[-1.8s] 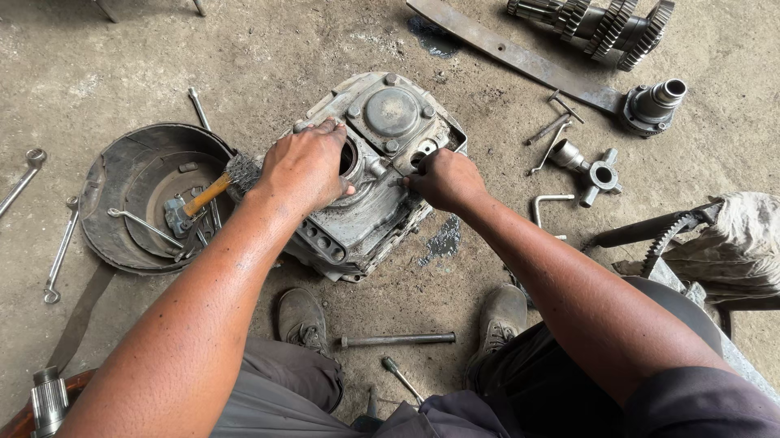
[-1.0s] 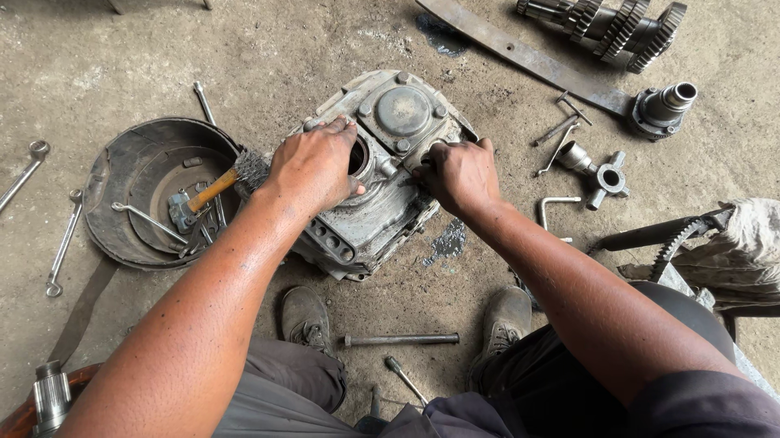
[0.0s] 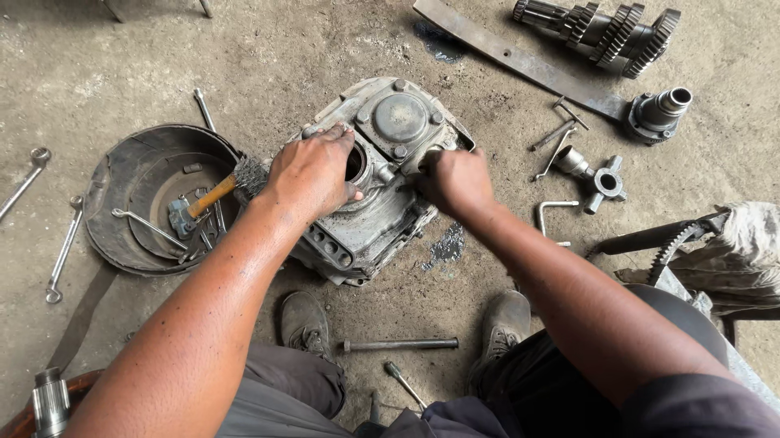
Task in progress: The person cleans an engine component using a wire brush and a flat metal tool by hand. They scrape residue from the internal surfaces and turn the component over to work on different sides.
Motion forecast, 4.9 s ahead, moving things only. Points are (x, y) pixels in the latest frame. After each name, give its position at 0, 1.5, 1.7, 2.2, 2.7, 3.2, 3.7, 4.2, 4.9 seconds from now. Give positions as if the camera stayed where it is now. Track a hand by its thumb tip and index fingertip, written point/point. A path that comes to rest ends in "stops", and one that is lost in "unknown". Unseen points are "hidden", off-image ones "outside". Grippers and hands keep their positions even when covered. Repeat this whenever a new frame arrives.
flat metal scraper: (422, 173) (405, 180) (409, 177) (415, 162) (406, 172) (411, 175) (405, 166) (409, 167) (401, 173)
right hand: (408, 178)/(430, 182) (417, 179)/(423, 190) (422, 171)/(430, 183) (444, 172)/(443, 161) (416, 176)/(422, 180) (415, 179)/(417, 188) (433, 175)/(421, 163) (421, 166)/(424, 178) (406, 175)/(409, 187)

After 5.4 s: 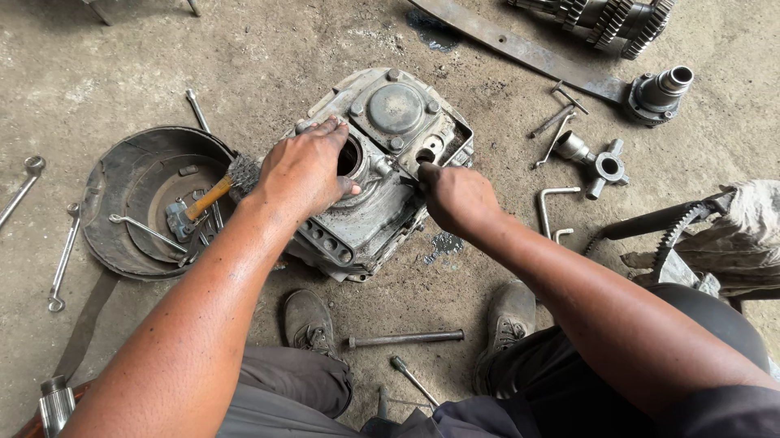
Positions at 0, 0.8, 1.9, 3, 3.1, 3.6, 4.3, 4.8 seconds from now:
flat metal scraper: (412, 181) (403, 168) (415, 183) (392, 182) (392, 182) (397, 170) (406, 172) (421, 191)
right hand: (421, 177)/(429, 185) (412, 160)/(425, 174) (423, 190)/(416, 178) (416, 198)/(402, 189) (407, 204)/(421, 220) (410, 187)/(423, 189) (435, 187)/(405, 165) (440, 214)/(431, 192)

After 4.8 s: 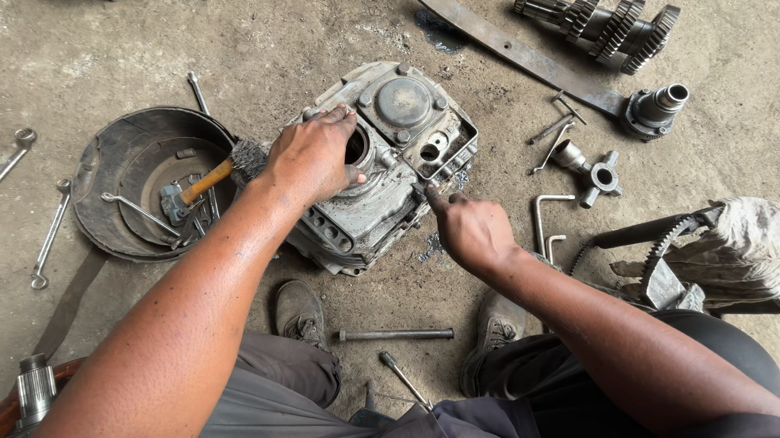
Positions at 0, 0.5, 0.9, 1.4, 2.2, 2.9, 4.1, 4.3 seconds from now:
flat metal scraper: (425, 185) (430, 191) (446, 179) (435, 186) (432, 183) (431, 187) (441, 192) (436, 192)
right hand: (444, 208)/(435, 187) (443, 200)/(438, 213) (461, 186)/(464, 217) (455, 195)/(450, 191) (448, 188)/(451, 207) (432, 193)/(438, 203) (449, 191)/(461, 206) (431, 194)/(443, 209)

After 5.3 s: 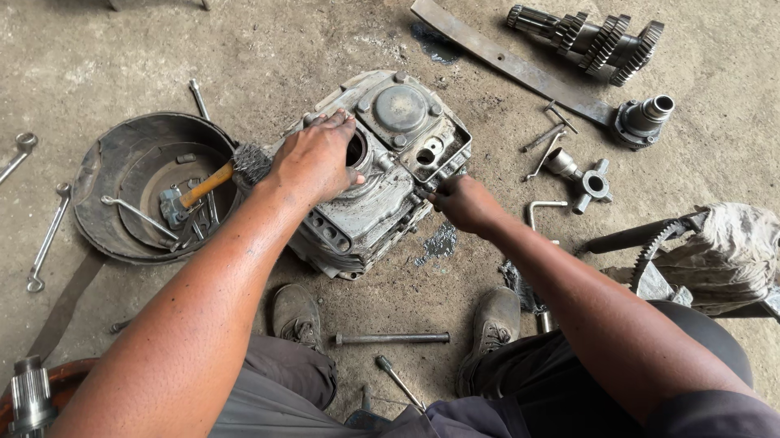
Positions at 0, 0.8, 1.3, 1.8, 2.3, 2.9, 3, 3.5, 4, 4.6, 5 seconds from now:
flat metal scraper: (429, 193) (411, 179) (424, 204) (433, 192) (424, 192) (420, 192) (418, 191) (448, 196) (437, 193) (436, 172) (428, 166)
left hand: (359, 182)/(345, 117) (405, 187)/(396, 161) (401, 206)/(399, 208) (394, 152)/(374, 152) (379, 137)/(351, 107) (377, 135)/(348, 113) (375, 134)/(345, 112) (373, 133)/(345, 110) (371, 136)/(344, 117) (371, 137)/(348, 119) (372, 142)/(350, 122)
right hand: (428, 195)/(440, 210) (414, 193)/(417, 182) (436, 211)/(451, 213) (440, 199)/(429, 191) (442, 201)/(421, 193) (436, 203)/(423, 195) (439, 207)/(425, 197) (466, 208)/(452, 197) (447, 204)/(437, 191) (471, 147)/(471, 173) (444, 152)/(453, 170)

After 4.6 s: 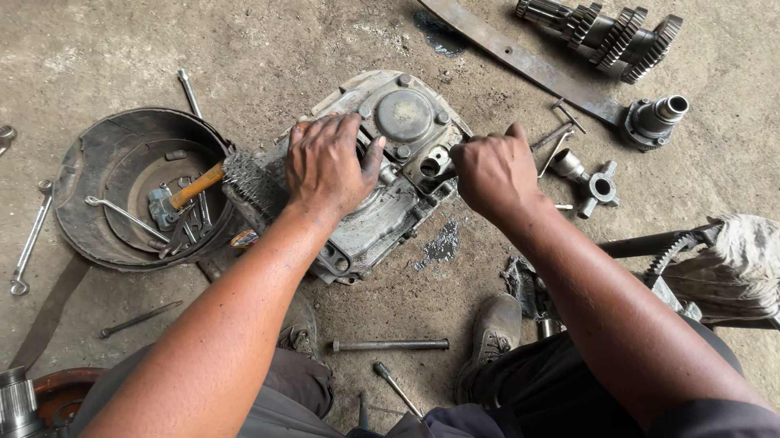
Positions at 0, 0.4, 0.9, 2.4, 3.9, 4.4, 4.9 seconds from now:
flat metal scraper: (444, 176) (436, 169) (438, 179) (433, 170) (430, 176) (425, 175) (428, 167)
right hand: (481, 151)/(481, 179) (453, 156)/(462, 175) (440, 183)/(450, 186) (439, 169)/(455, 177) (432, 173)/(450, 174) (425, 174)/(444, 179) (454, 162)/(445, 171)

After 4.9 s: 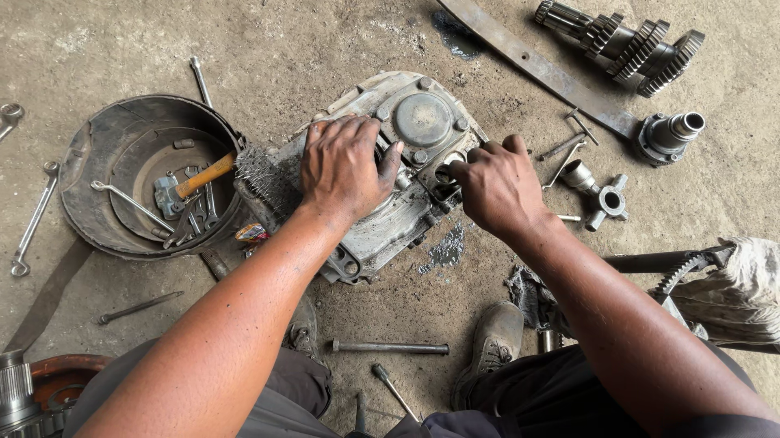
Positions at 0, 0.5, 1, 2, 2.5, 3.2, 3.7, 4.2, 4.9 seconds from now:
grey metal gearbox housing: (373, 178) (373, 179) (373, 178) (372, 182) (372, 182) (394, 192) stops
flat metal scraper: (446, 175) (446, 188) (497, 166) (487, 150) (494, 158) (447, 197) (410, 245) (406, 255) (421, 253)
wire brush: (267, 183) (267, 183) (267, 183) (267, 183) (267, 183) (267, 183) (267, 183) (246, 214) (188, 269)
left hand: (397, 144)/(374, 132) (396, 146)/(373, 127) (393, 146)/(370, 126) (397, 145)/(375, 132) (394, 146)/(372, 132) (374, 208)/(366, 176) (361, 235)/(369, 233) (302, 192)/(300, 170) (327, 223)/(306, 193)
right hand: (473, 172)/(463, 180) (453, 197)/(450, 191) (517, 158)/(505, 158) (525, 140)/(520, 166) (516, 151)/(509, 162) (469, 219)/(461, 208) (423, 240)/(430, 243) (416, 257)/(438, 265) (429, 251)/(448, 265)

